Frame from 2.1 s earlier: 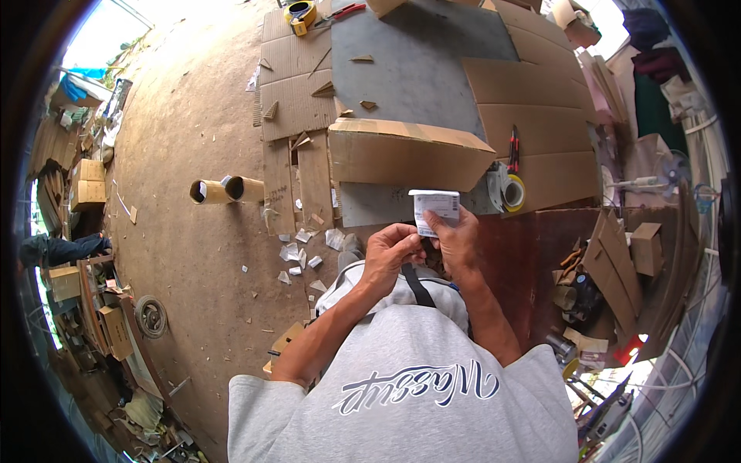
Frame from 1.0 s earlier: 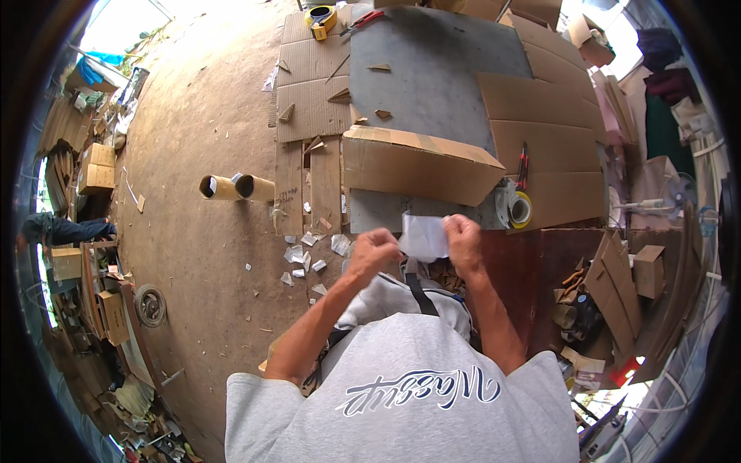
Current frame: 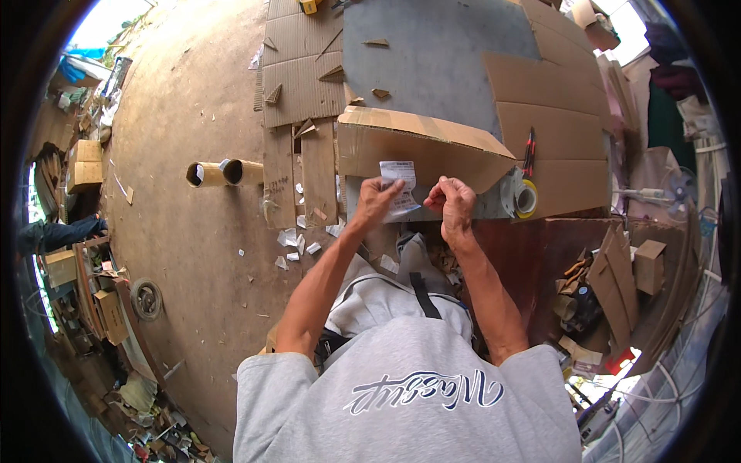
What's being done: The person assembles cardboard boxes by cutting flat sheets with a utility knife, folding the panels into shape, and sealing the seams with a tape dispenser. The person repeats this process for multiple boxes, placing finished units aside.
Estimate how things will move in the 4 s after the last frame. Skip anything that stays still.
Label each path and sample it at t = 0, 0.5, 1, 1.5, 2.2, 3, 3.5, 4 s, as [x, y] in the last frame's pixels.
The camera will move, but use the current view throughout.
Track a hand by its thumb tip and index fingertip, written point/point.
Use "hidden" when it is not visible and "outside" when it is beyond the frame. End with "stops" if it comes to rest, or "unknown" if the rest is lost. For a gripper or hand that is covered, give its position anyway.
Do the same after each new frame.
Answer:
white printed shipping label: [398, 189] [400, 169] [399, 171] [400, 172] [397, 171] stops
left hand: [403, 182]/[406, 187] [401, 159]/[403, 167] [399, 158]/[402, 163] [401, 183]/[400, 179] [388, 194]/[386, 193] [390, 200]/[390, 198] [389, 198]/[390, 200] [389, 193]/[390, 194]
right hand: [445, 175]/[435, 189] [431, 157]/[433, 173] [404, 152]/[416, 129] [416, 149]/[415, 131] [414, 154]/[417, 130] [426, 147]/[418, 129] [417, 155]/[417, 131] [407, 152]/[417, 130]

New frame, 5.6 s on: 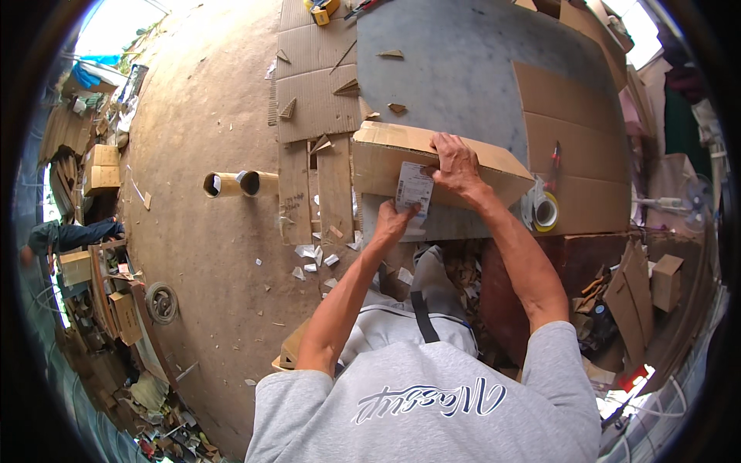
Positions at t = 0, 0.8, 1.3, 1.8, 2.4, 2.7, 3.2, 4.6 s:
white printed shipping label: [415, 189] [414, 187] [408, 179] [408, 173] [413, 178] [415, 182] [394, 187] hidden
triangular cardboard box: [438, 164] [438, 164] [439, 163] [439, 163] [442, 165] [444, 163] [426, 161] [421, 176]
red and black utility knife: [555, 166] [555, 166] [555, 166] [555, 166] [555, 166] [555, 166] [555, 162] [495, 236]
left hand: [419, 207]/[415, 205] [417, 201]/[413, 199] [407, 242]/[396, 241] [396, 198]/[398, 180] [432, 168]/[424, 149] [429, 166]/[428, 142] [391, 170]/[400, 146] [454, 197]/[469, 178]
right hand: [440, 165]/[436, 147] [438, 173]/[436, 154] [404, 196]/[394, 194] [406, 191]/[397, 191] [403, 191]/[402, 189] [410, 200]/[411, 198] [544, 178]/[551, 182] [475, 247]/[472, 244]

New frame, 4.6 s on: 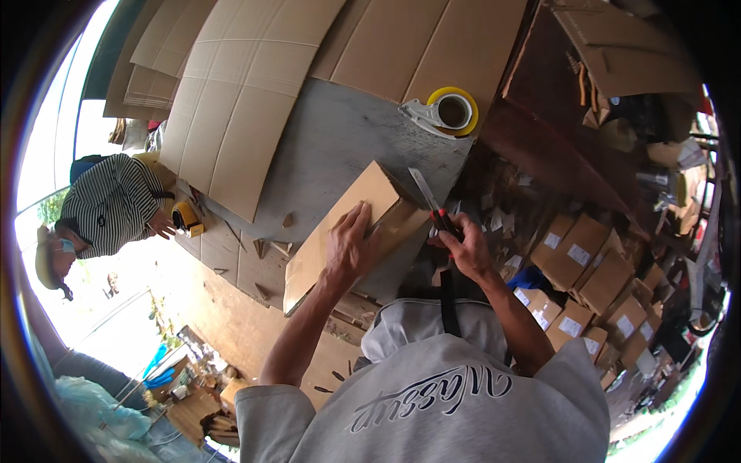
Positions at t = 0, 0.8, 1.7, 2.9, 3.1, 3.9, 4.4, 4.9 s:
triangular cardboard box: [351, 237] [348, 234] [339, 220] [349, 236] [348, 235] [352, 237] [319, 213] [356, 246]
red and black utility knife: [438, 213] [403, 234] [421, 204] [396, 222] [397, 218] [509, 196] [397, 197] [409, 211]
left hand: [377, 231]/[367, 204] [387, 216]/[374, 212] [320, 167]/[317, 179] [374, 224]/[366, 197] [373, 224]/[364, 197] [371, 222]/[360, 200] [312, 174]/[299, 184] [376, 241]/[361, 208]
right hand: [442, 230]/[439, 226] [409, 235]/[419, 225] [408, 202]/[409, 197] [398, 224]/[411, 216] [399, 220]/[411, 212] [493, 195]/[503, 197] [379, 209]/[392, 198] [404, 215]/[417, 207]

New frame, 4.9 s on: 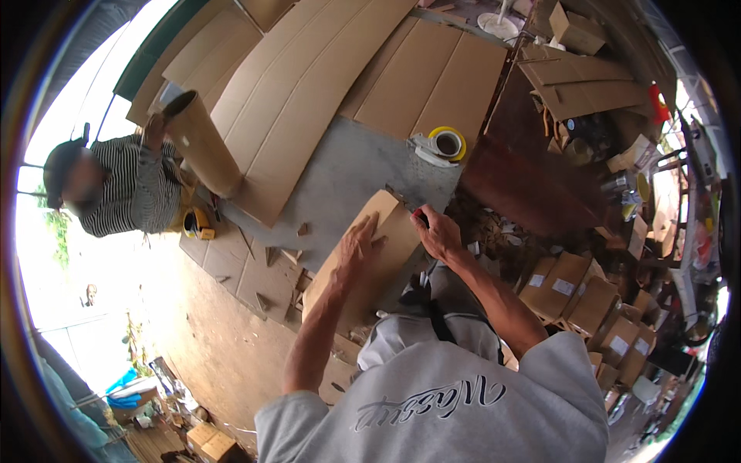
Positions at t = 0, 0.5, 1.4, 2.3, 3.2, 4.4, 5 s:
triangular cardboard box: [362, 257] [360, 259] [361, 256] [363, 252] [360, 224] [338, 232] [337, 262]
red and black utility knife: [415, 212] [404, 224] [404, 225] [514, 118] [521, 127] stops
left hand: [384, 242]/[374, 213] [385, 241]/[376, 213] [384, 243]/[377, 217] [409, 229]/[396, 204] [308, 253]/[301, 248] [323, 289]/[305, 263] [337, 307]/[328, 300]
right hand: [409, 218]/[419, 215] [404, 231]/[415, 227] [405, 233]/[414, 229] [507, 137]/[510, 126] [391, 196]/[360, 166] [376, 234]/[377, 219] [369, 258]/[344, 224]

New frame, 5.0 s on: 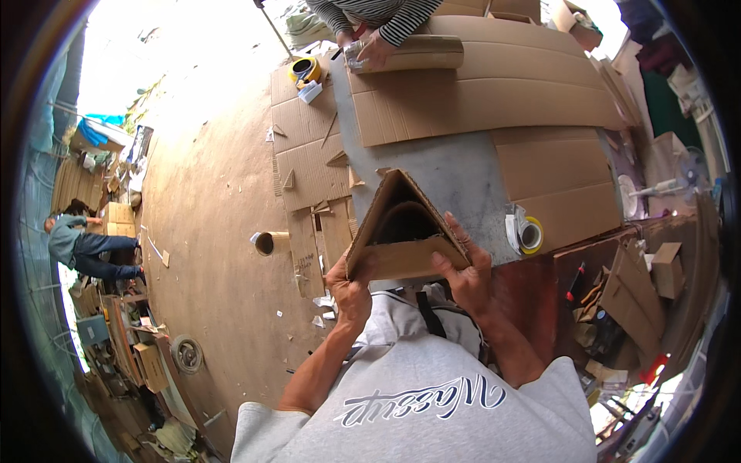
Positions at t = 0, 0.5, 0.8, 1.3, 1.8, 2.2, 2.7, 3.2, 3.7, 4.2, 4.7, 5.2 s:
triangular cardboard box: [405, 231] [407, 238] [408, 235] [402, 234] [391, 237] [399, 224] [392, 224] [401, 229] [406, 237] stops
white tape dispenser with yellow roll: [524, 234] [524, 234] [524, 234] [524, 234] [524, 234] [524, 234] [519, 230] [515, 199] [485, 183] [479, 226] [478, 237] [475, 248]
left hand: [370, 259]/[369, 248] [376, 265]/[367, 241] [385, 268]/[373, 234] [380, 173]/[406, 174] [399, 179]/[392, 192] [427, 170]/[413, 179] [422, 170]/[406, 180] [437, 183]/[440, 142] [432, 183]/[445, 176] [408, 135]/[411, 150] [411, 131]/[417, 142] [413, 156]/[414, 163]
right hand: [435, 257]/[445, 217] [439, 279]/[432, 216] [453, 270]/[434, 220] [440, 271]/[414, 220] [433, 270]/[427, 239] [387, 261]/[404, 233] [499, 237]/[512, 234] [501, 223]/[509, 205] [478, 219]/[490, 197] [478, 233]/[485, 241] [479, 229]/[474, 250] [477, 233]/[469, 260]

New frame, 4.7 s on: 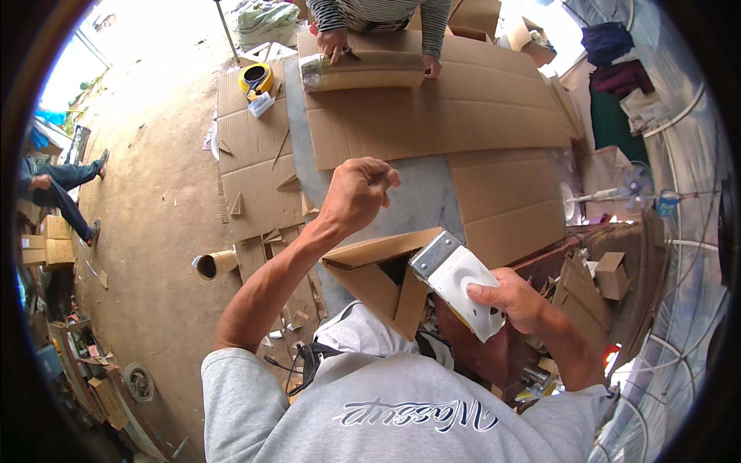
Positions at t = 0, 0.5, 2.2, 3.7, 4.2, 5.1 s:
triangular cardboard box: [386, 278] [386, 278] [385, 273] [383, 270] [410, 280] [404, 294]
white tape dispenser with yellow roll: [459, 285] [455, 293] [460, 318] [408, 324] [462, 299] [474, 280]
left hand: [391, 173]/[396, 185] [385, 195]/[385, 202] [403, 287]/[388, 232] [382, 267]/[389, 233] [401, 309]/[429, 304] [469, 257]/[461, 253]
right hand: [467, 284]/[455, 296] [464, 286]/[449, 304] [464, 306]/[443, 321] [390, 323]/[389, 313] [462, 302]/[454, 298] [475, 297]/[477, 277]

